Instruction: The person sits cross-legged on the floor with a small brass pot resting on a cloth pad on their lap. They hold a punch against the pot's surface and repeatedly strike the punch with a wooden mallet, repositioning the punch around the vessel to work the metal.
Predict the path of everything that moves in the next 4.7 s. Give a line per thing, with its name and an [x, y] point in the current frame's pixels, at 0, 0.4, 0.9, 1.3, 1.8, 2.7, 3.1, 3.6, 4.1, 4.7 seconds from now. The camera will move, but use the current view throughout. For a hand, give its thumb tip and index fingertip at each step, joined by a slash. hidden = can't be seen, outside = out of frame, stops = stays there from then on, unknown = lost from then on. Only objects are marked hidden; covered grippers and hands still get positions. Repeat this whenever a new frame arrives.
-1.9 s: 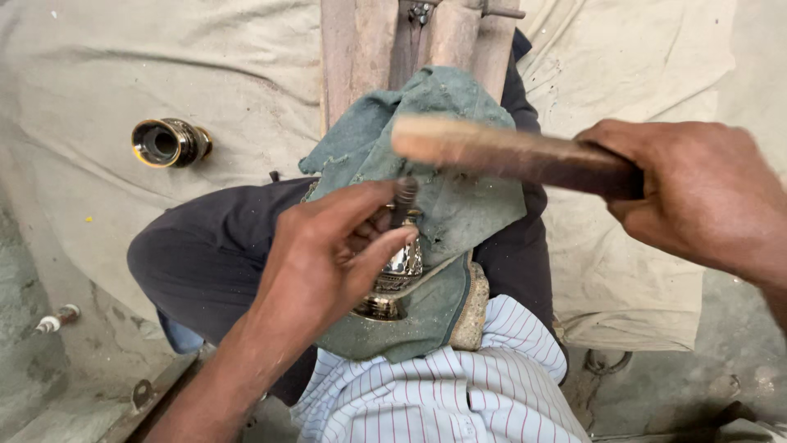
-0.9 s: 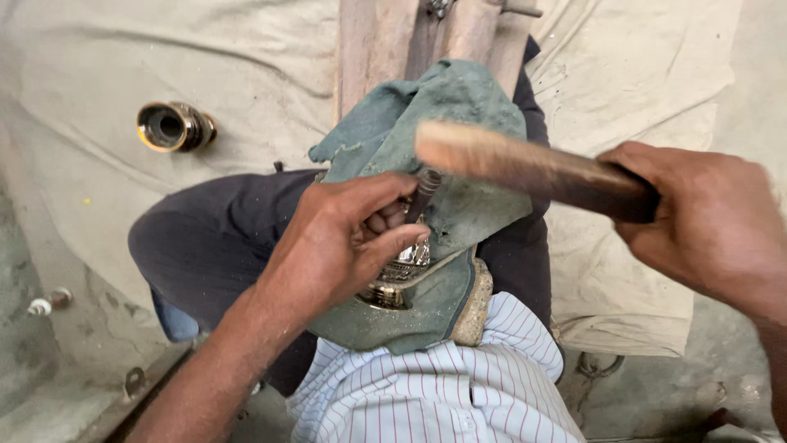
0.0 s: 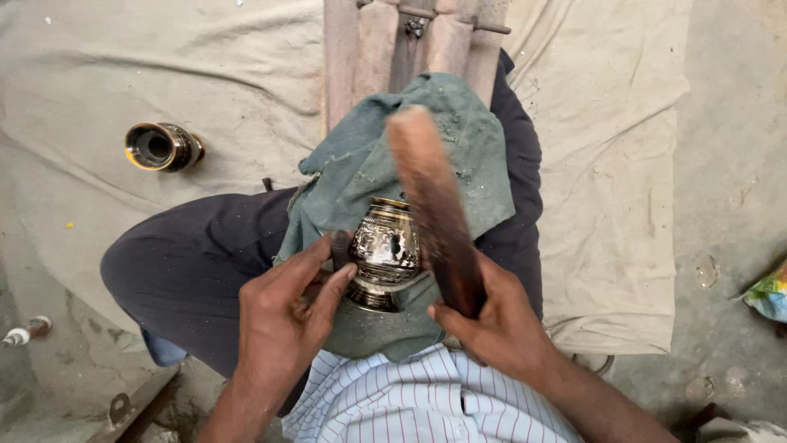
wooden mallet stick: [438, 219] [524, 188] [513, 66] [489, 120] [475, 122] [470, 115] outside [628, 38] [478, 78] [455, 102]
dark metal punch: [341, 253] [340, 196] [371, 187] [375, 185] [375, 181] [377, 182] [373, 183] [363, 186] [374, 194] [361, 193]
left hand: [344, 274]/[330, 238] [359, 226]/[350, 192] [395, 210]/[380, 193] [393, 210]/[379, 180] [391, 209]/[384, 174] [391, 211]/[382, 181] [394, 209]/[376, 201] [387, 211]/[375, 196] [393, 220]/[370, 215] [387, 215]/[363, 219]
right hand: [433, 311]/[428, 257] [508, 261]/[512, 218] [572, 139]/[561, 66] [588, 127]/[535, 64] [579, 142]/[534, 93] [569, 138]/[526, 83] [507, 38]/outside [587, 69]/[607, 4] [589, 145]/[551, 70] [585, 144]/[530, 67]

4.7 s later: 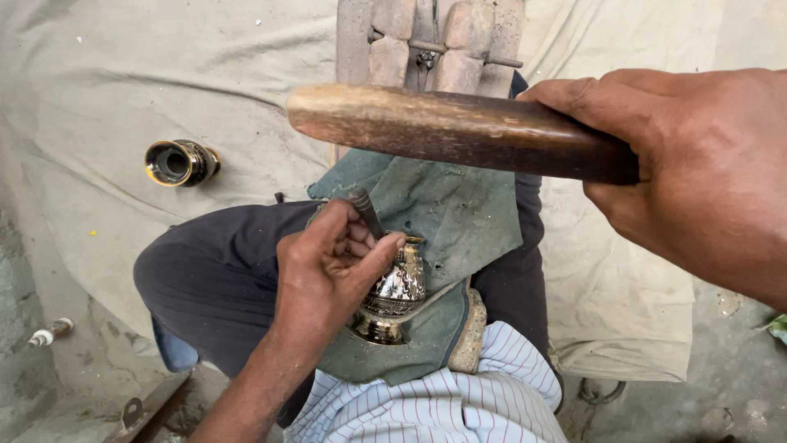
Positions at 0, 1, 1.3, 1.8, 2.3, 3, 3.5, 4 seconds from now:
wooden mallet stick: [465, 132] [461, 150] [453, 156] [428, 134] [414, 98] [472, 109] [562, 277] [615, 304]
dark metal punch: [369, 217] [374, 218] [373, 213] [376, 216] [378, 215] [379, 221] [468, 257] [475, 271]
left hand: [394, 239]/[370, 242] [398, 238]/[375, 235] [398, 237]/[378, 235] [396, 239]/[381, 226] [397, 240]/[384, 226] [406, 239]/[391, 213] [439, 287]/[481, 245] [444, 294]/[488, 264]
right hand: [596, 179]/[541, 100] [577, 186]/[526, 122] [564, 181]/[520, 115] [549, 181]/[509, 104] [544, 178]/[511, 113] [562, 189]/[549, 108] [524, 326]/[537, 313] [541, 346]/[551, 334]

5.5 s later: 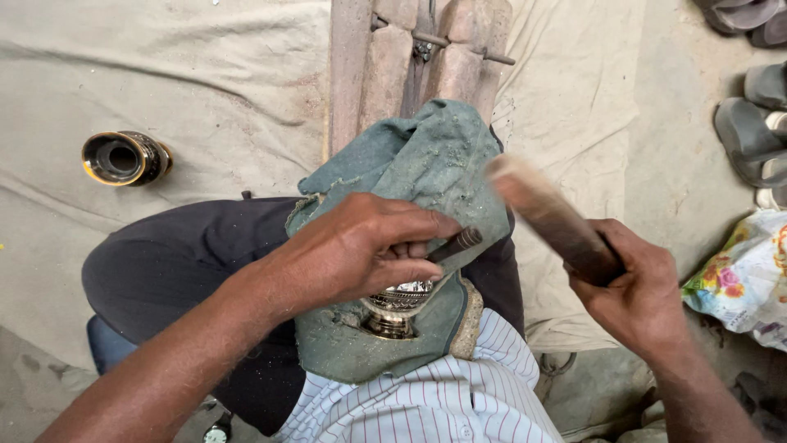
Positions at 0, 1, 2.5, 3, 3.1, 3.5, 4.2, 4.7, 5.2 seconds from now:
wooden mallet stick: [556, 221] [644, 233] [585, 262] [633, 219] [590, 216] [669, 224] [467, 233] [653, 262] [602, 275]
dark metal punch: [453, 246] [462, 249] [470, 265] [457, 231] [459, 232] [462, 250] [381, 203] [461, 245] [474, 267]
left hand: [443, 283]/[463, 231] [443, 283]/[472, 234] [444, 295]/[481, 258] [443, 271]/[463, 225] [439, 271]/[459, 225] [441, 286]/[470, 242] [399, 223]/[398, 183] [443, 284]/[466, 233] [447, 299]/[486, 252]
right hand: [574, 268]/[580, 241] [583, 276]/[592, 258] [602, 284]/[611, 266] [571, 274]/[581, 264] [570, 269]/[578, 252] [579, 267]/[594, 245] [462, 312]/[451, 271] [533, 322]/[550, 290] [546, 331]/[571, 323]

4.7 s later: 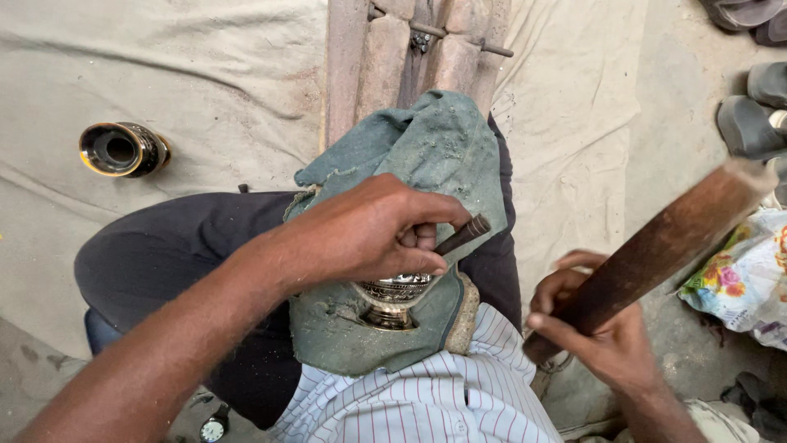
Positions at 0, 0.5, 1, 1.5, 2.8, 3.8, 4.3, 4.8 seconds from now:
wooden mallet stick: [652, 258] [601, 272] [581, 286] [629, 276] [692, 242] [634, 241] [573, 252] [564, 237]
dark metal punch: [459, 239] [471, 261] [470, 264] [469, 258] [470, 252] [465, 240] [469, 244] [461, 239]
left hand: [440, 278]/[464, 227] [444, 293]/[483, 246] [436, 296]/[475, 255] [445, 293]/[484, 245] [445, 286]/[483, 239] [443, 278]/[478, 228] [442, 281]/[477, 229] [437, 276]/[471, 225]
right hand: [531, 318]/[548, 286] [544, 328]/[570, 320] [556, 320]/[572, 316] [555, 305]/[573, 298] [582, 306]/[603, 298] [556, 291]/[571, 271] [570, 286]/[570, 266] [565, 280]/[570, 254]

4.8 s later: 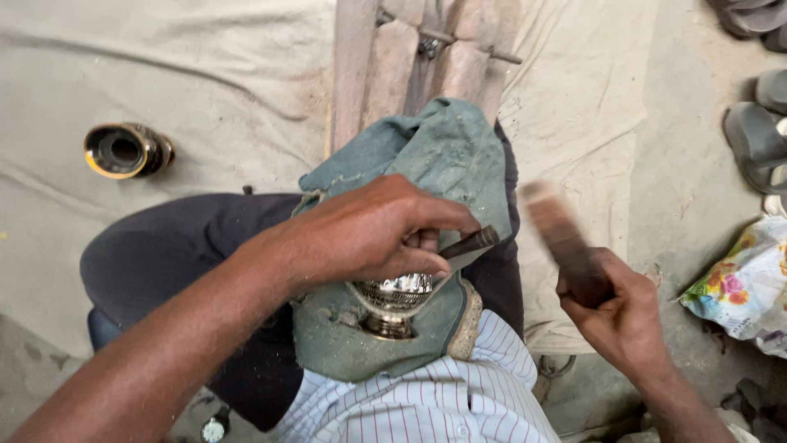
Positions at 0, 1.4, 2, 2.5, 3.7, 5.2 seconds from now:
wooden mallet stick: [568, 244] [567, 224] [652, 197] [689, 166] [590, 203] [685, 173]
dark metal punch: [465, 246] [463, 236] [464, 232] [450, 210] [460, 224] [458, 218]
left hand: [440, 283]/[475, 232] [444, 271]/[476, 219] [445, 271]/[476, 216] [437, 254]/[450, 208] [442, 262]/[470, 212] [439, 257]/[463, 206]
right hand: [568, 286]/[574, 260] [571, 271]/[575, 240] [594, 257]/[603, 227] [598, 251]/[616, 213] [585, 258]/[587, 227] [589, 255]/[601, 222]

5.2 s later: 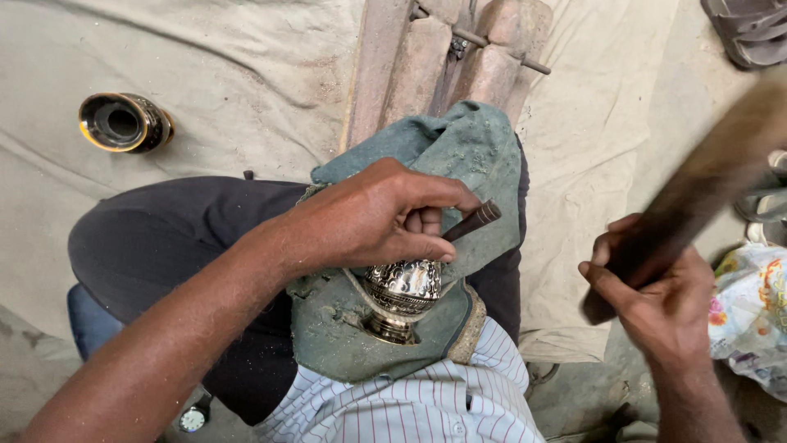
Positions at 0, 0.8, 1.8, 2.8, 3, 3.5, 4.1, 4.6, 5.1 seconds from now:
wooden mallet stick: [689, 197] [630, 204] [704, 176] [644, 193] [571, 239] [562, 242] [614, 226] [737, 230] [559, 239]
dark metal punch: [469, 224] [468, 223] [462, 227] [465, 231] [461, 243] [465, 242] [464, 250] [464, 256] [434, 236]
left hand: [446, 261]/[474, 211] [449, 261]/[476, 209] [446, 265]/[476, 213] [444, 270]/[470, 217] [445, 277]/[474, 236] [437, 276]/[468, 233] [442, 286]/[478, 229] [440, 288]/[471, 243] [425, 273]/[451, 222]
right hand: [587, 269]/[602, 238] [609, 267]/[610, 234] [607, 255]/[617, 222] [596, 259]/[616, 230] [612, 273]/[617, 240] [593, 286]/[595, 264] [607, 279]/[623, 252] [633, 277]/[654, 248] [604, 287]/[609, 249]

